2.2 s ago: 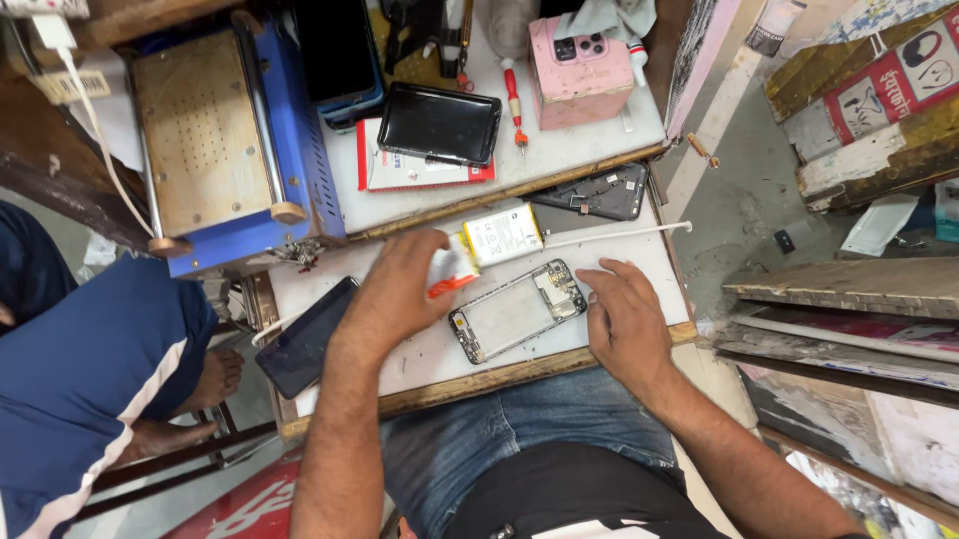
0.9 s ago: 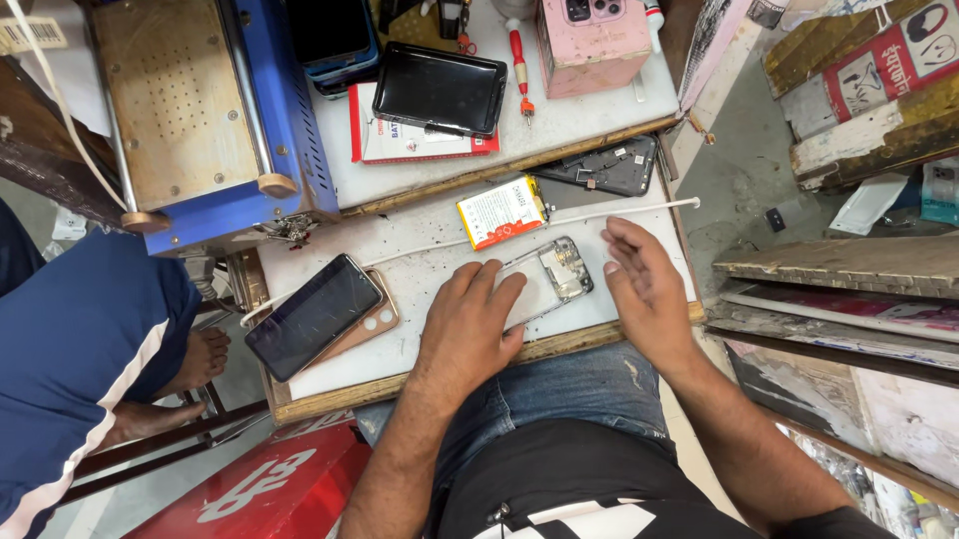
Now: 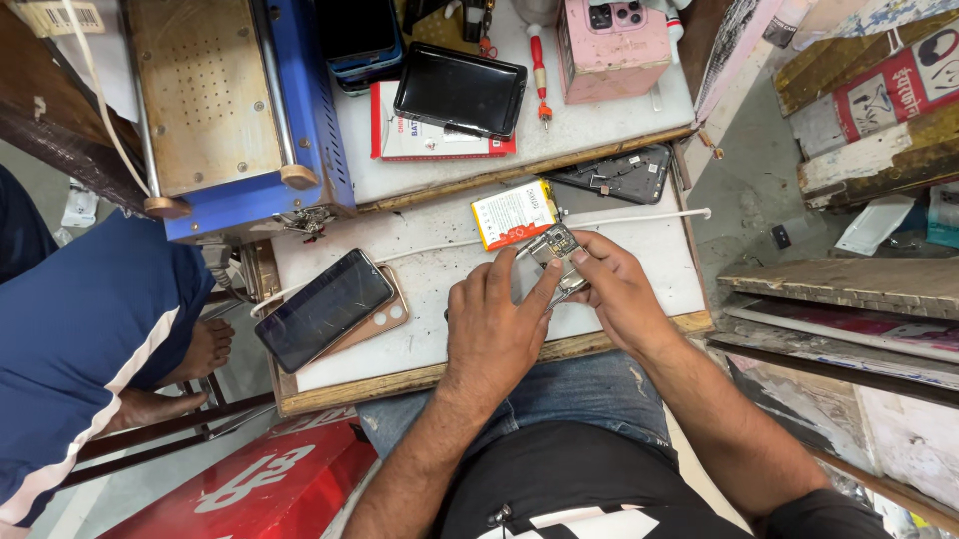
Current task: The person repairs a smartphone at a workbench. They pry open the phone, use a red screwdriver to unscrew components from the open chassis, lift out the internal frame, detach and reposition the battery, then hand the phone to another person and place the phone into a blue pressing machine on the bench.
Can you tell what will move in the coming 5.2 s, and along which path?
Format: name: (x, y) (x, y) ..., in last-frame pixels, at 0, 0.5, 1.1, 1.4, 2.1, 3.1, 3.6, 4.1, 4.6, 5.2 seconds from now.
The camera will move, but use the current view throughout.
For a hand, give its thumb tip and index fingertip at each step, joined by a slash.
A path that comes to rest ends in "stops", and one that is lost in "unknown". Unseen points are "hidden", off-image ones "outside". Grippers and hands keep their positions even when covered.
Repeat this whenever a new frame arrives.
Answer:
left hand: (545, 313)/(560, 261) (483, 314)/(465, 263) (491, 324)/(477, 281) (494, 324)/(474, 286) (468, 315)/(462, 289) (473, 304)/(471, 278) (481, 309)/(472, 277) (465, 297)/(460, 273) (465, 299)/(460, 275) (461, 299)/(459, 291)
right hand: (574, 255)/(554, 238) (598, 233)/(575, 220) (599, 237)/(580, 224) (596, 239)/(576, 225) (600, 260)/(574, 243) (579, 258)/(570, 225) (579, 255)/(570, 225) (577, 251)/(570, 218) (575, 258)/(574, 226) (572, 262)/(570, 227)

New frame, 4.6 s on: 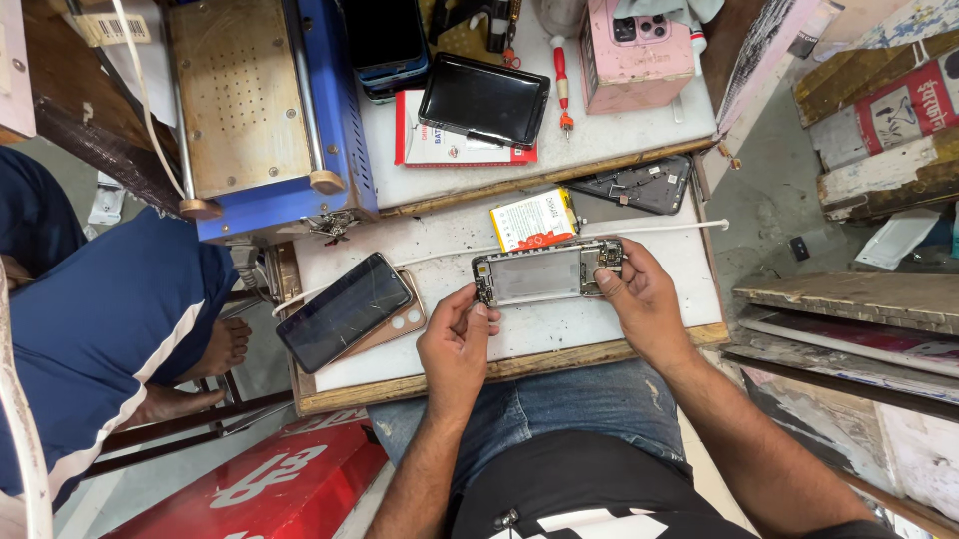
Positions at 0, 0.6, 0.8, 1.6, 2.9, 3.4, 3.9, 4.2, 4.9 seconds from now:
open phone chassis: (547, 273) (544, 277) (542, 276) (540, 282) (549, 287) (551, 289) (535, 297) stops
left hand: (483, 305)/(478, 281) (479, 305)/(477, 297) (476, 305)/(474, 295) (473, 305)/(473, 301) (489, 302)/(483, 283) (495, 302)/(491, 280) (479, 312)/(463, 283) (481, 327)/(456, 298) (484, 362)/(433, 310)
right hand: (593, 267)/(593, 236) (590, 271)/(589, 236) (590, 271)/(587, 237) (587, 272)/(586, 240) (599, 277)/(593, 238) (599, 281)/(598, 232) (597, 291)/(603, 243) (605, 290)/(607, 253) (597, 297)/(595, 268)

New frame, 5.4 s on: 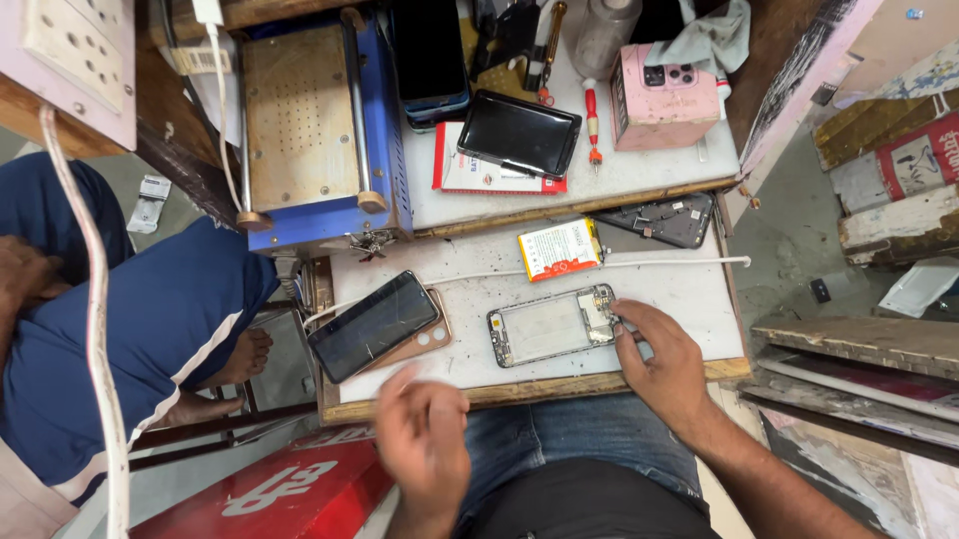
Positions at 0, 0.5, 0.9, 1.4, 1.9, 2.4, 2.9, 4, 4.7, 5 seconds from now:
battery with orange-red stripe: (559, 250) (559, 250) (559, 250) (559, 250) (559, 250) (559, 250) (570, 251) (586, 359) (615, 330) (601, 320)
white battery with yellow edges: hidden hidden hidden hidden hidden hidden hidden (595, 345) (624, 334) (636, 329)
left hand: (447, 396)/(419, 370) (559, 377)/(541, 378) (492, 338)/(443, 292) (611, 413)/(574, 334) (527, 377)/(508, 308) (528, 371)/(516, 309) (567, 283)/(568, 235) (592, 403)/(573, 364) (615, 371)/(605, 326) (597, 359)/(589, 316)
right hand: (619, 333)/(616, 306) (618, 333)/(612, 312) (616, 332)/(613, 312) (615, 332)/(613, 310) (632, 324)/(628, 294) (621, 321)/(622, 286) (621, 317)/(621, 282) (588, 392)/(589, 307) (625, 365)/(629, 283) (620, 339)/(596, 303)

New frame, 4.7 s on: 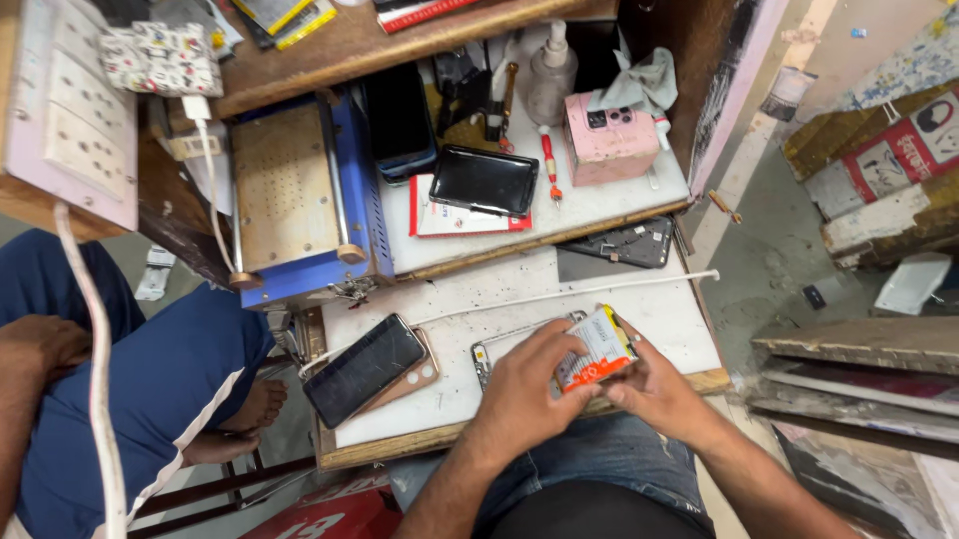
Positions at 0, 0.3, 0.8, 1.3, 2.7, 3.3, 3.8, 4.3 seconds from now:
battery with orange-red stripe: (590, 352) (573, 344) (508, 322) (479, 359) (523, 354) (522, 357) stops
white battery with yellow edges: (604, 356) (615, 350) (598, 317) (504, 189) (503, 199) stops
left hand: (592, 392)/(578, 348) (575, 381)/(563, 340) (514, 353)/(501, 321) (492, 390)/(468, 359) (531, 395)/(531, 356) stops
right hand: (601, 384)/(599, 306) (595, 360)/(573, 328) (602, 310)/(591, 287) (516, 193)/(497, 181) (597, 370)/(577, 354) (598, 374)/(567, 359) stops

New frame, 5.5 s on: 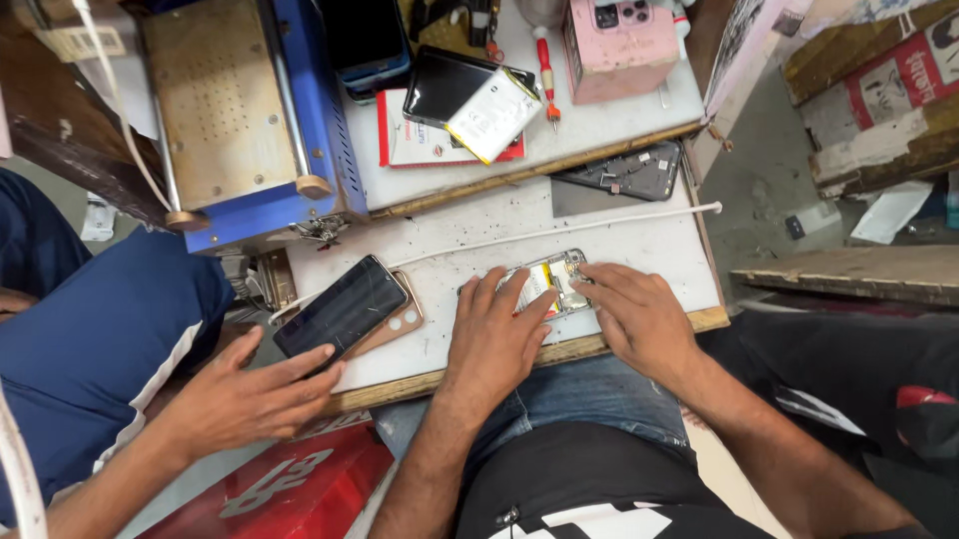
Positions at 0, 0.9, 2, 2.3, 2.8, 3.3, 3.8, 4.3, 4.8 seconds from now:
left hand: (547, 330)/(552, 294) (546, 327)/(550, 289) (536, 326)/(540, 289) (518, 328)/(525, 295) (501, 342)/(496, 304) (505, 339)/(498, 300) (505, 336)/(496, 301) (497, 343)/(490, 297) (495, 341)/(489, 294)
right hand: (602, 313)/(576, 282) (597, 305)/(576, 284) (583, 327)/(574, 301) (592, 328)/(566, 292) (587, 328)/(572, 302) (586, 321)/(568, 292) (576, 309)/(574, 290) (574, 307)/(568, 294) (571, 297)/(567, 291)

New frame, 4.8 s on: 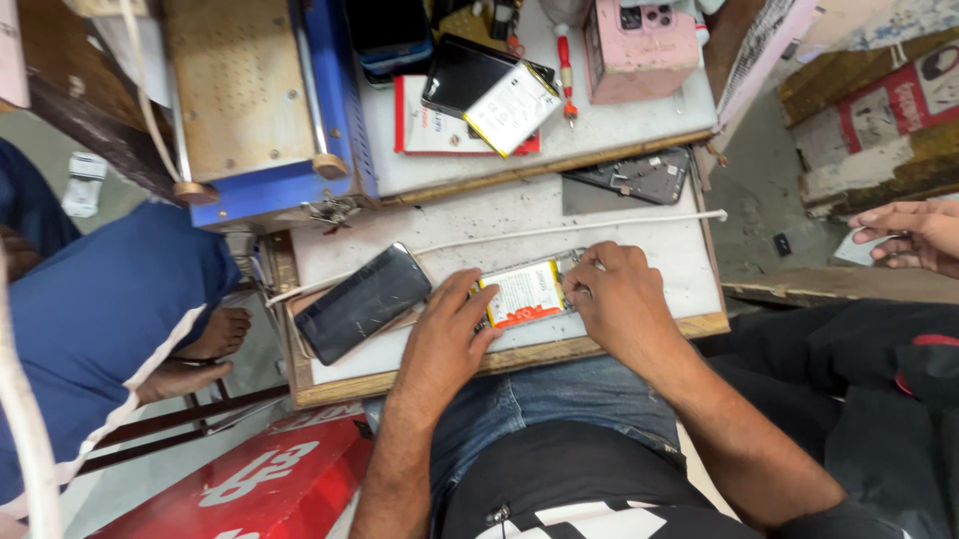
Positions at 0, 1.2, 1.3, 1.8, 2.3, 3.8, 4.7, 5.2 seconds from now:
open phone chassis: (527, 293) (527, 293) (527, 293) (527, 293) (544, 275) (556, 267) (560, 277) (563, 277)
battery with orange-red stripe: (521, 295) (521, 295) (521, 295) (521, 295) (527, 286) (545, 282) stops
left hand: (497, 334)/(493, 288) (491, 339)/(480, 286) (490, 339)/(477, 283) (500, 342)/(492, 284) (518, 328)/(492, 260) (518, 292)/(523, 261) (518, 282)/(530, 268) (517, 279)/(512, 251)
right hand: (575, 295)/(570, 289) (580, 327)/(571, 294) (585, 331)/(573, 295) (597, 316)/(590, 275) (581, 281)/(597, 224) (583, 243)/(575, 197) (584, 234)/(554, 223) (580, 230)/(555, 220)

